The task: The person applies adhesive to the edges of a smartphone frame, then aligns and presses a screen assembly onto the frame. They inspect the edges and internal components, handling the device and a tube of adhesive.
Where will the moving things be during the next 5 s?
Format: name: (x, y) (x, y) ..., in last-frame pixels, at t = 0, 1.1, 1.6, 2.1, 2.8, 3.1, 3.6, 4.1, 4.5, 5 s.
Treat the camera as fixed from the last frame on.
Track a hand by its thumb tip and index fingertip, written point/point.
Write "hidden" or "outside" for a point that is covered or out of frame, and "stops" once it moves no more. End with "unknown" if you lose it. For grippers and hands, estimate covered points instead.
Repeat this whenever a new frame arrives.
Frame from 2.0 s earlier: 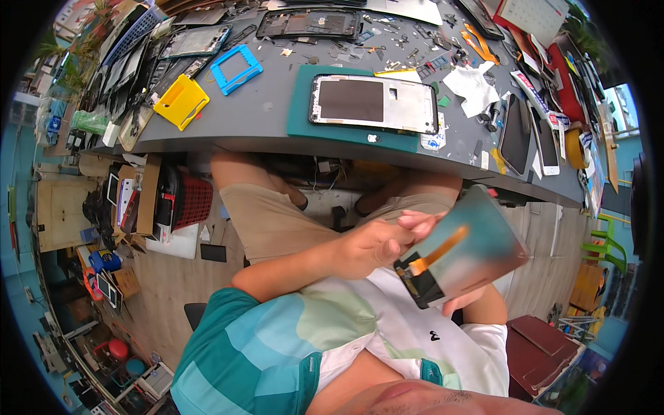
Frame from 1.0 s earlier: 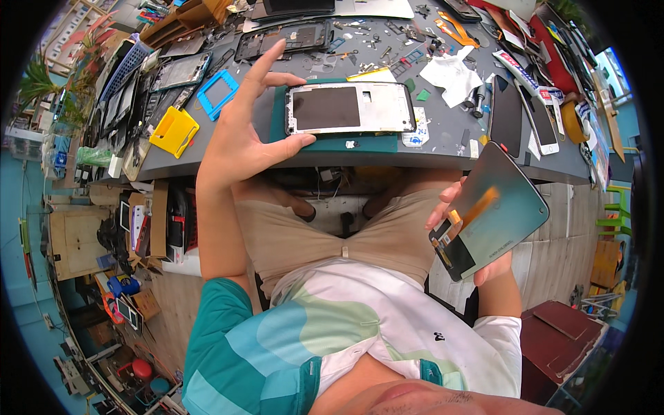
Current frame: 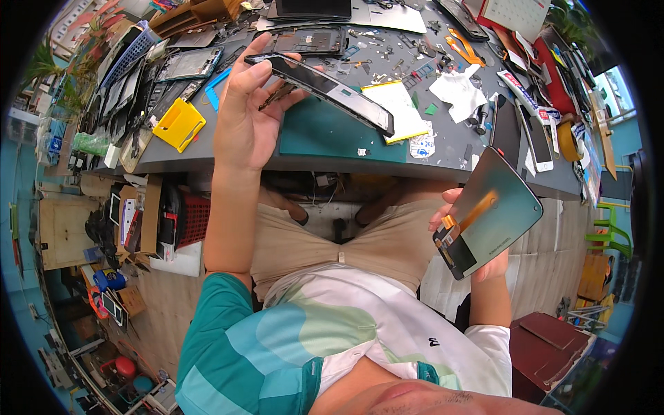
phone screen assembly with orange flex cable: (489, 213) (493, 180) (485, 134) (423, 104) (386, 107) (379, 106) (364, 81) stops
smartphone frame with internal components: (324, 91) (272, 98) (258, 93) (242, 92) (233, 96) (231, 96) (230, 96) (232, 104) (267, 98) (278, 94)
left hand: (257, 64)/(271, 39) (217, 79)/(226, 50) (207, 84)/(214, 51) (187, 87)/(210, 58) (188, 90)/(178, 48) (187, 92)/(178, 51) (187, 96)/(176, 51) (185, 102)/(178, 62) (218, 95)/(209, 44) (245, 94)/(218, 38)
right hand: (478, 283)/(469, 186) (496, 249)/(471, 159) (531, 169)/(479, 114) (464, 111)/(425, 104) (443, 90)/(420, 101) (429, 95)/(427, 91) (355, 100)/(351, 84) (334, 99)/(332, 93) (397, 16)/(400, 12) (316, 131)/(322, 28)

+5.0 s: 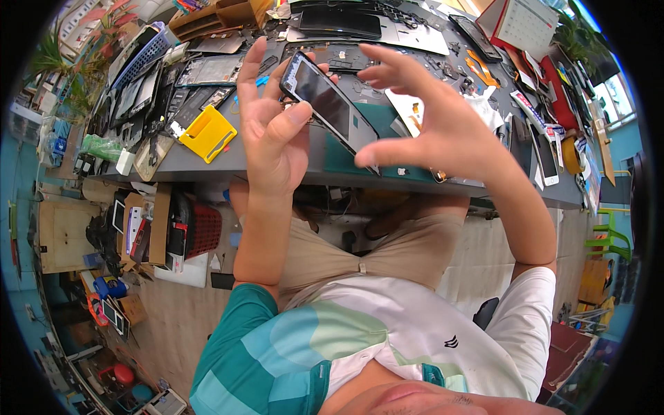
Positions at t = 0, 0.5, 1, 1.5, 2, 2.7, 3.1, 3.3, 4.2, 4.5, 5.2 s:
phone screen assembly with orange flex cable: (409, 112) (409, 112) (409, 112) (409, 112) (409, 112) (425, 129) (429, 126) (436, 123) (465, 123) (489, 142) (404, 174)
smartphone frame with internal components: (331, 110) (328, 115) (317, 126) (323, 120) (319, 128) (320, 146) (325, 149) (329, 149) (356, 164) (350, 165) (350, 165)
left hand: (304, 107)/(265, 44) (268, 122)/(253, 51) (212, 133)/(243, 76) (240, 149)/(294, 90) (286, 150)/(296, 90) (266, 154)/(291, 93) (274, 156)/(301, 96) (278, 155)/(306, 95) (304, 170)/(337, 101) (300, 176)/(329, 103) (333, 181)/(334, 116)
right hand: (368, 150)/(374, 48) (355, 174)/(358, 63) (348, 177)/(352, 65) (353, 173)/(364, 61) (346, 193)/(359, 67) (443, 134)/(460, 114) (448, 146)/(459, 113) (458, 137)/(458, 117) (516, 138)/(467, 126) (503, 202)/(482, 140) (426, 241)/(436, 173)

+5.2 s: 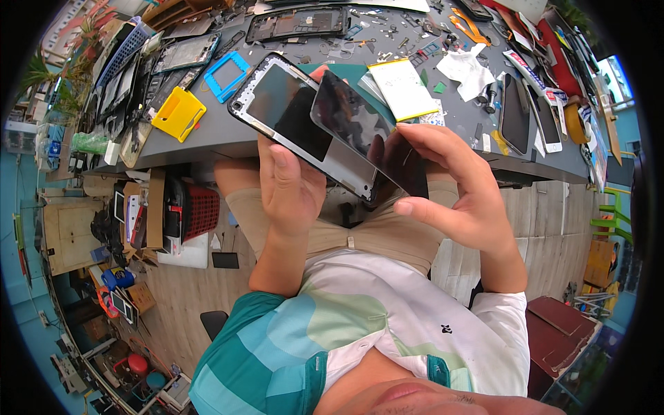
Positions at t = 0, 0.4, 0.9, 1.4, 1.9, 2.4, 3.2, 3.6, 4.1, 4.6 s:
phone screen assembly with orange flex cable: (368, 133) (354, 136) (350, 130) (347, 130) (343, 130) (343, 131) (342, 133) (344, 136) (344, 140) (333, 136)
smartphone frame with internal components: (301, 127) (294, 111) (297, 114) (305, 125) (335, 136) (341, 134) (342, 136) (344, 138) (345, 141) (332, 137)
left hand: (274, 145)/(286, 79) (288, 145)/(301, 76) (306, 148)/(308, 80) (314, 153)/(306, 82) (317, 158)/(302, 79) (323, 160)/(303, 79) (324, 171)/(319, 83) (325, 175)/(319, 84) (327, 190)/(312, 87) (324, 143)/(326, 86)
right hand: (399, 208)/(405, 130) (385, 211)/(396, 125) (372, 215)/(389, 128) (370, 213)/(385, 128) (369, 216)/(380, 134) (369, 216)/(374, 141) (371, 215)/(372, 149) (374, 216)/(373, 152) (371, 212)/(371, 155) (401, 193)/(411, 135)

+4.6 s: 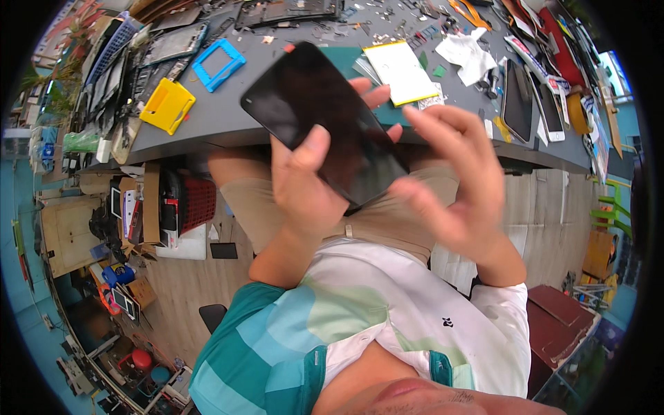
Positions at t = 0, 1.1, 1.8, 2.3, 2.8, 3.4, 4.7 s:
phone screen assembly with orange flex cable: (324, 122) (318, 127) (324, 121) (329, 119) (329, 119) (317, 113) (359, 137)
smartphone frame with internal components: (324, 123) (318, 128) (324, 122) (329, 120) (329, 120) (317, 114) (356, 130)
left hand: (315, 131)/(317, 70) (300, 132)/(302, 73) (329, 119)/(324, 67) (339, 120)/(324, 63) (341, 116)/(322, 63) (326, 115)/(301, 64) (363, 151)/(384, 110)
right hand: (399, 181)/(409, 120) (384, 186)/(395, 183) (390, 162)/(384, 163) (375, 172)/(380, 139) (374, 174)/(381, 134) (372, 192)/(379, 115) (431, 150)/(445, 105)

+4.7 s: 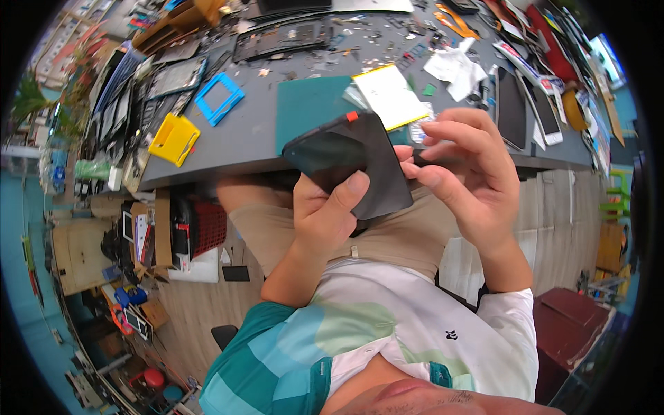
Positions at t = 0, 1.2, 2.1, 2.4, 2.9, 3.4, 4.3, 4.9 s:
phone screen assembly with orange flex cable: (351, 164) (387, 173) (381, 126) hidden hidden hidden hidden hidden
smartphone frame with internal components: (348, 158) (384, 158) (376, 125) (416, 113) (398, 121) (389, 147) (397, 158) (404, 162)
left hand: (354, 178)/(374, 136) (393, 186)/(388, 123) (376, 146)/(351, 74) (400, 153)/(407, 62) (415, 163)/(359, 52) (312, 132)/(327, 132) (384, 165)/(390, 136) (388, 166)/(394, 148)
right hand: (420, 172)/(429, 127) (414, 164)/(434, 136) (375, 224)/(411, 133) (400, 184)/(405, 122) (433, 112)/(403, 106) (438, 113)/(403, 110) (413, 144)/(421, 81) (409, 144)/(422, 85)

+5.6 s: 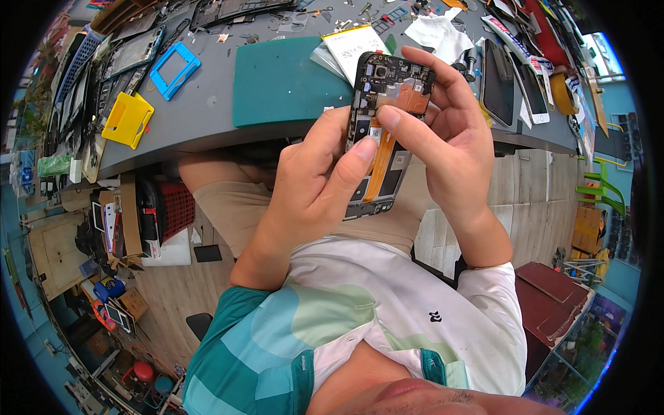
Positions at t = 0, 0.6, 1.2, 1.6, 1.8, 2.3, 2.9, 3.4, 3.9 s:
left hand: (366, 141)/(372, 115) (368, 147)/(373, 114) (368, 149)/(372, 113) (371, 148)/(376, 112) (372, 148)/(377, 112) (366, 152)/(374, 119) (378, 168)/(377, 118) (373, 144)/(377, 136) (369, 143)/(379, 128)
right hand: (391, 116)/(405, 51) (394, 121)/(407, 52) (401, 123)/(411, 50) (402, 124)/(412, 52) (403, 124)/(415, 53) (399, 125)/(415, 57) (397, 114)/(412, 57) (395, 126)/(411, 60) (393, 130)/(409, 66)

